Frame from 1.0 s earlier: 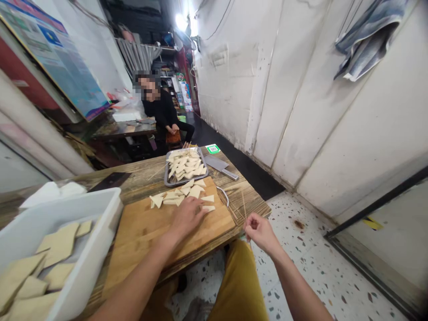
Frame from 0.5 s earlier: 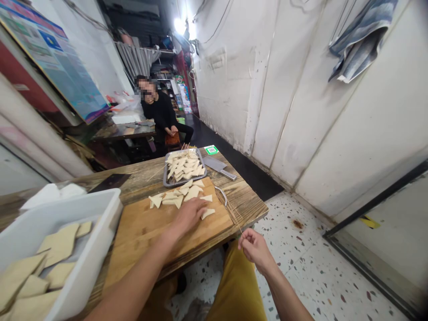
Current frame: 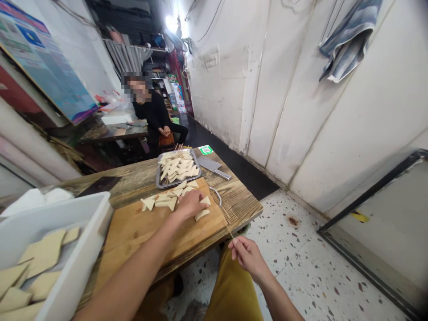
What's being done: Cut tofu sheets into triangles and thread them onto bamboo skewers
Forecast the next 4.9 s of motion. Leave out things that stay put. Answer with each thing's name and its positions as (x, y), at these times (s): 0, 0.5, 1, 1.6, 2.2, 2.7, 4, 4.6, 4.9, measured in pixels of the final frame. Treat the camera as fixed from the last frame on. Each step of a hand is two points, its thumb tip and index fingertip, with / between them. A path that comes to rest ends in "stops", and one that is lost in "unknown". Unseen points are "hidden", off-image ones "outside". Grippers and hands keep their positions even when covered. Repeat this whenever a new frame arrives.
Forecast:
bamboo skewer: (229, 229) (208, 236) (174, 248) (174, 249) (176, 249) (174, 251) (194, 234) (204, 232) (205, 232)
large tofu triangle: (205, 201) (181, 208) (158, 223) (160, 222) (161, 224) (163, 225) (192, 219) (201, 221) (202, 221)
small tofu triangle: hidden hidden (169, 204) (169, 204) (169, 204) (169, 204) (169, 204) (179, 203) (184, 203)
left hand: (207, 204)/(203, 200) (182, 205)/(185, 205) (158, 220)/(162, 218) (160, 220)/(164, 218) (161, 223)/(164, 219) (162, 219)/(166, 217) (176, 214)/(181, 209) (192, 199)/(180, 200) (188, 207)/(182, 206)
right hand: (233, 238)/(229, 248) (217, 256)/(211, 244) (192, 281)/(182, 268) (189, 281)/(182, 267) (188, 279)/(182, 266) (183, 284)/(178, 266) (199, 249)/(191, 246) (210, 246)/(203, 247) (211, 247)/(204, 248)

